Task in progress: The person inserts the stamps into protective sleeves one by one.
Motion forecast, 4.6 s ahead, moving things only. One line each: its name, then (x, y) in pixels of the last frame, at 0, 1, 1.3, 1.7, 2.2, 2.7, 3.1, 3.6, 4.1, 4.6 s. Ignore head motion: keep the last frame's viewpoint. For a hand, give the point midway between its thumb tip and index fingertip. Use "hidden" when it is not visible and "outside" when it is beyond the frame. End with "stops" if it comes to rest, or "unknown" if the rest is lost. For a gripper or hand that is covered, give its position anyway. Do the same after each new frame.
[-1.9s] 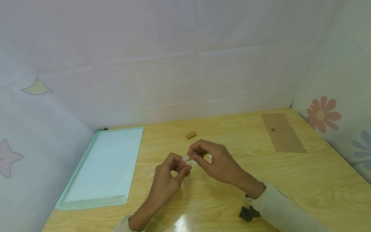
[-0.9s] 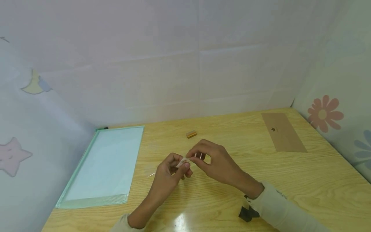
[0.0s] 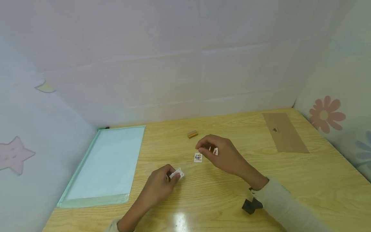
white stamp with orange-brown picture: (177, 174) (176, 183) stops
white stamp with purple picture: (198, 157) (198, 157) (197, 156) (197, 156) (195, 154) (191, 155) (190, 155) (189, 155) (188, 153) (185, 158)
small clear plastic sleeve: (177, 174) (176, 184) stops
small clear plastic sleeve: (152, 172) (152, 172) (155, 170) (156, 166) (162, 165) (167, 164) (171, 165) (179, 166) stops
left hand: (175, 177) (144, 172) (148, 173) (153, 170) (160, 164) (164, 159) (170, 164) (175, 171) stops
right hand: (193, 151) (193, 153) (191, 156) (191, 158) (188, 157) (182, 155) (180, 156) (181, 154) (183, 156) (181, 160)

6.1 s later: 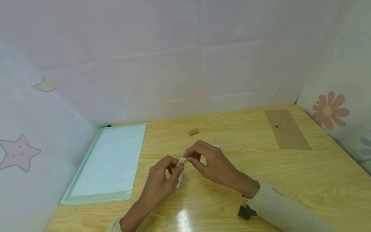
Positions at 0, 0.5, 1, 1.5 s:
white stamp with purple picture: (181, 162) (179, 165) (164, 162) (159, 165)
small clear plastic sleeve: (181, 164) (179, 165) (164, 163) (159, 166)
left hand: (178, 169) (177, 168) (161, 164) (155, 168)
right hand: (182, 160) (180, 163) (198, 138) (207, 132)

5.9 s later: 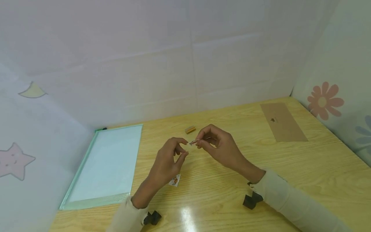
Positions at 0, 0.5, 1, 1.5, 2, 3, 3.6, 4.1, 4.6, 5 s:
white stamp with red picture: (193, 142) (191, 144) (191, 143) (192, 144) (191, 144) (193, 145) (192, 146) (193, 146) (190, 149) (191, 151)

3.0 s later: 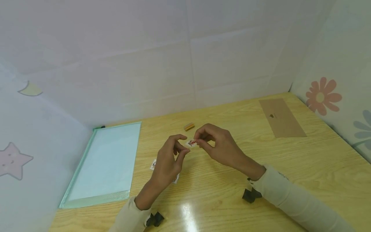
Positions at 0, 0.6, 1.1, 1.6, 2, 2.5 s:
white stamp with red picture: (192, 142) (191, 144) (192, 143) (189, 146) (190, 149) (189, 151)

